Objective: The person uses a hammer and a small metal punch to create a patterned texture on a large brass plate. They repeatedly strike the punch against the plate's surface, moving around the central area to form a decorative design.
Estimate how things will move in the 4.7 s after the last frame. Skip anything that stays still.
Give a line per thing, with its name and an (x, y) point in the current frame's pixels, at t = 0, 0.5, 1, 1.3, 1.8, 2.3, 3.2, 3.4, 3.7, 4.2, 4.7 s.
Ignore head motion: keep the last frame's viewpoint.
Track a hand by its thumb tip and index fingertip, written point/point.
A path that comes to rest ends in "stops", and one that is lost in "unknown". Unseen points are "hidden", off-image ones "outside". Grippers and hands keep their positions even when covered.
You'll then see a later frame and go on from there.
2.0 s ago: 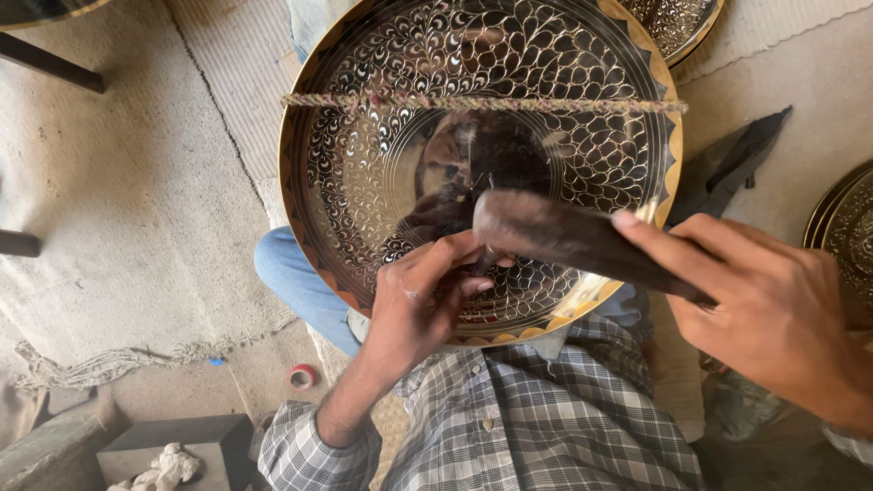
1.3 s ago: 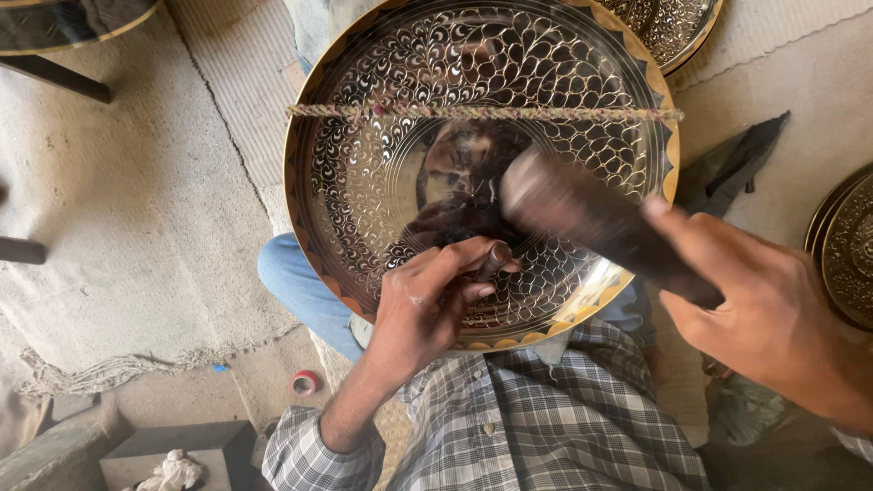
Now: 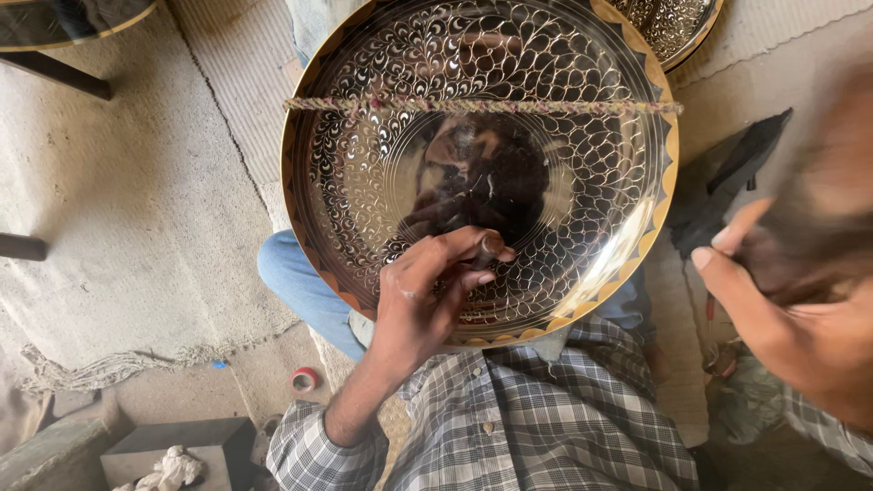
dark wooden mallet: (818, 205) (607, 203) (582, 228) (593, 210) (617, 200) (602, 221) (564, 203) (555, 219) (639, 162) (536, 234) (552, 216)
small metal punch: (486, 252) (475, 248) (478, 254) (484, 243) (490, 246) (447, 253) (464, 260) (449, 261) (446, 260) (452, 260) (457, 261)
left hand: (490, 273)/(490, 237) (484, 266)/(480, 231) (481, 264)/(480, 224) (483, 265)/(484, 229) (485, 268)/(487, 232) (467, 268)/(450, 229) (473, 277)/(459, 249) (469, 273)/(444, 241) (467, 270)/(437, 245) (471, 276)/(448, 256) (470, 278)/(449, 253)
right hand: (705, 251)/(727, 233) (660, 264)/(671, 197) (663, 264)/(632, 201) (663, 262)/(649, 182) (673, 261)/(639, 179) (686, 258)/(652, 187) (650, 236)/(600, 155) (672, 229)/(584, 190) (660, 267)/(639, 238) (646, 228)/(560, 195) (649, 236)/(584, 172)

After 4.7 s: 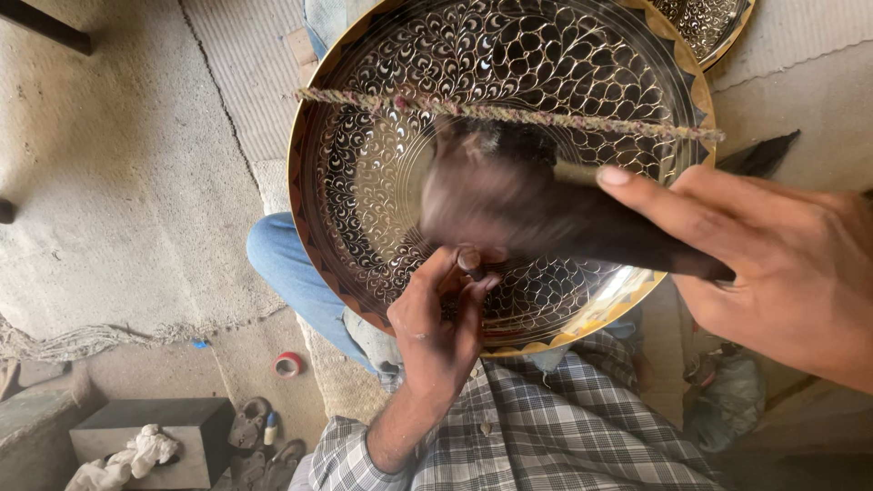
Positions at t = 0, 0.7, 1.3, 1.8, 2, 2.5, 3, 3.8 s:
dark wooden mallet: (573, 222) (560, 242) (572, 235) (788, 271) (737, 320) (781, 399) (630, 314) (638, 294)
small metal punch: (469, 263) hidden hidden (457, 261) (513, 259) (563, 313) (551, 311) (551, 293)
left hand: (482, 281)/(462, 254) (483, 278)/(478, 257) (490, 273)/(475, 249) (472, 277)/(468, 236) (510, 288)/(521, 235) (537, 328)/(584, 299) (519, 313)/(573, 303) (534, 304)/(561, 286)
right hand: (672, 250)/(615, 179) (686, 237)/(596, 219) (696, 233)/(602, 205) (675, 293)/(763, 230) (623, 300)/(715, 267) (692, 387)/(776, 359) (650, 349)/(682, 321) (671, 328)/(696, 294)

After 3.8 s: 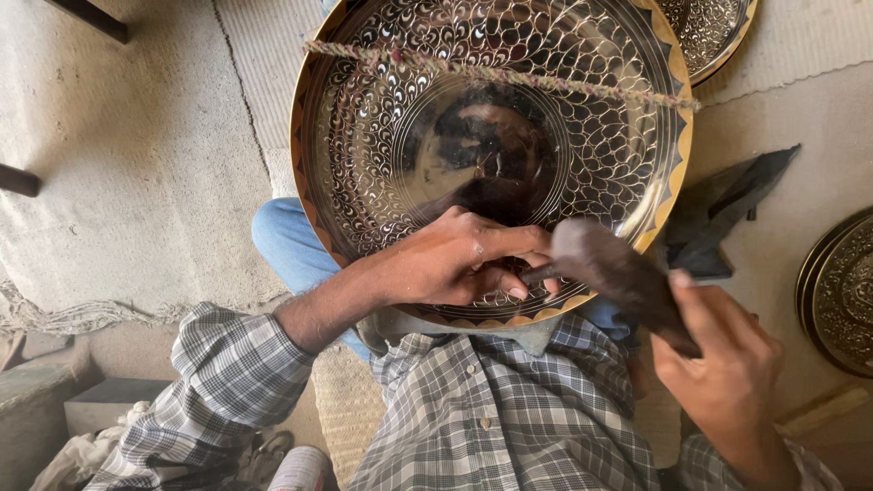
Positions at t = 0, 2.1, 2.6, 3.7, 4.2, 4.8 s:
dark wooden mallet: (628, 284) (721, 351) (763, 274) (606, 255) (649, 234) (677, 225)
small metal punch: (539, 273) hidden (518, 228) (521, 257) (537, 251) (539, 252)
right hand: (660, 323)/(682, 279) (612, 277)/(596, 293) (636, 305)/(674, 291) (659, 306)/(701, 247) (654, 298)/(689, 226) (660, 295)/(693, 222)

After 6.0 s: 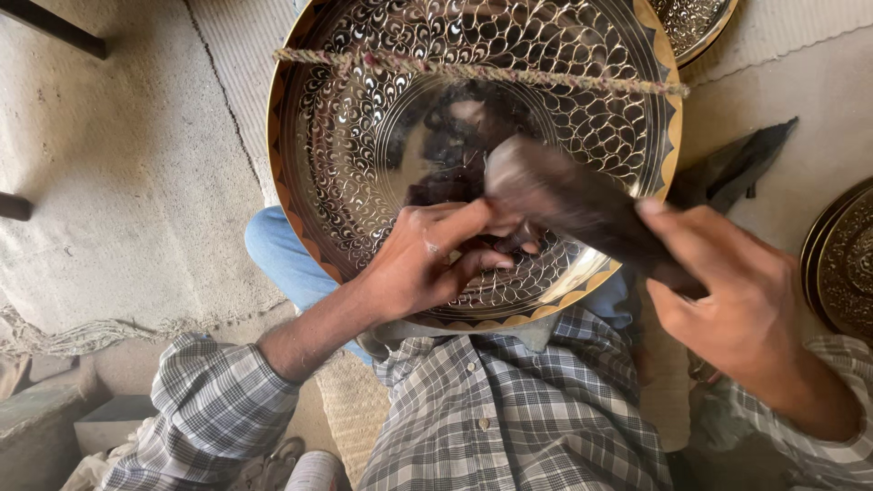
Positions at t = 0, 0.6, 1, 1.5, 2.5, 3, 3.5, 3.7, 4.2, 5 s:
dark wooden mallet: (593, 211) (591, 214) (659, 175) (628, 211) (777, 389) (708, 316) (698, 311) (690, 309) (741, 305) (744, 287)
small metal punch: (510, 240) (508, 236) (518, 229) (508, 230) (546, 325) (543, 325) (546, 323) (546, 322) (551, 320) (543, 253)
left hand: (500, 253)/(523, 217) (499, 246)/(516, 207) (502, 247)/(520, 205) (498, 242)/(516, 206) (518, 351)/(580, 310) (518, 349)/(579, 313) (516, 347)/(578, 311) (516, 347)/(577, 311) (519, 339)/(566, 320) (531, 290)/(560, 244)
right hand: (660, 269)/(659, 204) (669, 248)/(670, 180) (663, 256)/(694, 168) (677, 267)/(689, 196) (681, 360)/(725, 345) (663, 344)/(713, 311) (676, 344)/(691, 320) (684, 348)/(694, 320) (706, 335)/(723, 290) (662, 331)/(740, 277)

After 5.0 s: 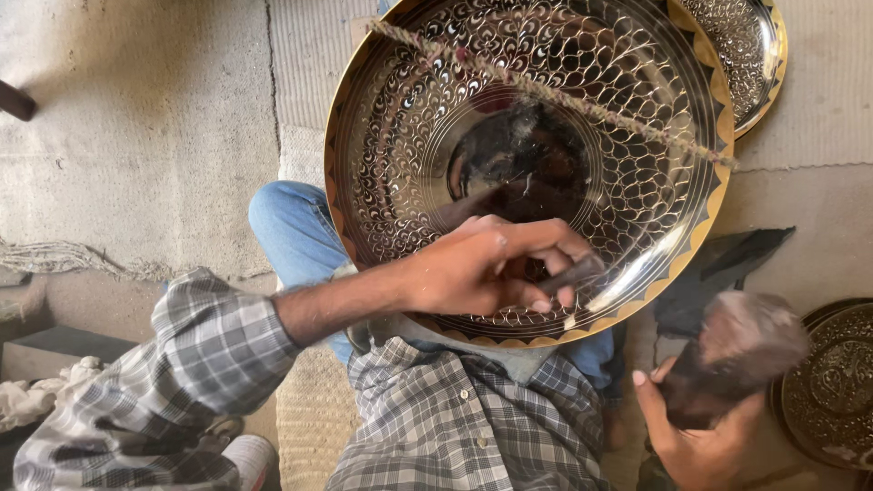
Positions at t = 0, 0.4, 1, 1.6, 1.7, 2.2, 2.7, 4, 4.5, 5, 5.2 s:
dark wooden mallet: (730, 357) (733, 346) (746, 321) (733, 324) (658, 328) (741, 322) (670, 324) (690, 314) (727, 310) (697, 306) (703, 308)
small metal punch: (569, 277) (561, 285) (565, 295) (567, 300) (562, 301) (571, 300) (567, 301) (571, 295) stops
left hand: (548, 309)/(588, 272) (544, 317)/(584, 276) (542, 318)/(589, 282) (538, 314)/(592, 281) (535, 313)/(594, 281) (535, 312)/(595, 283) (528, 309)/(590, 279) (550, 314)/(599, 276) stops
right hand: (644, 382)/(729, 347) (656, 376)/(716, 341) (671, 379)/(729, 324) (669, 382)/(736, 317) (672, 381)/(741, 311) (685, 375)/(738, 308) (696, 374)/(748, 304) (672, 368)/(714, 305) (674, 359)/(712, 308) (678, 352)/(713, 295) (688, 354)/(722, 287)

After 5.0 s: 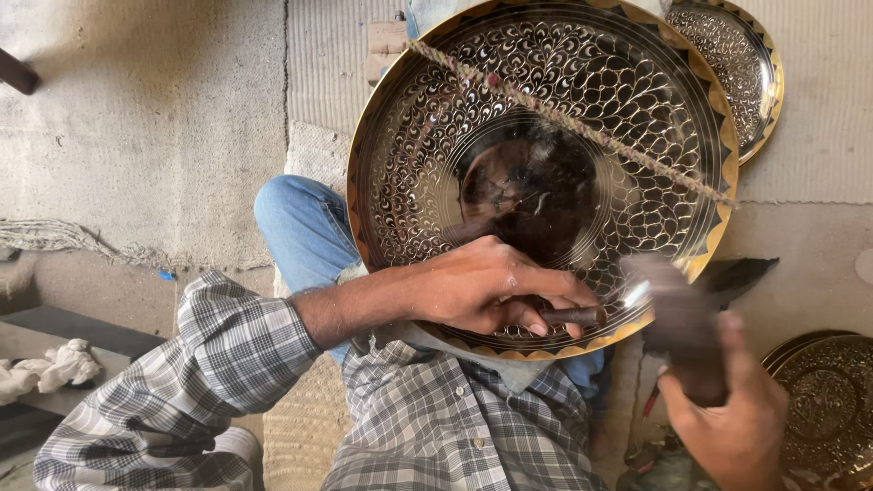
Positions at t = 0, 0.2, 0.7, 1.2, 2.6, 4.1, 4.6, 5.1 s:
dark wooden mallet: (679, 327) (685, 330) (791, 358) (738, 399) (638, 310) (702, 337) (753, 397) (651, 313)
small metal punch: (572, 316) (573, 315) (575, 299) (565, 274) (561, 303) (574, 262) (578, 303) (574, 303)
left hand: (549, 331)/(600, 296) (547, 330)/(600, 295) (553, 323)/(595, 287) (552, 299)/(584, 258) (545, 317)/(588, 288) (557, 290)/(590, 256) (557, 316)/(608, 290) (554, 317)/(603, 292)
right hand: (659, 369)/(696, 319) (667, 372)/(704, 312) (682, 365)/(749, 331) (625, 353)/(689, 349) (664, 352)/(716, 300) (654, 353)/(712, 322) (671, 368)/(767, 370) (650, 349)/(710, 316)

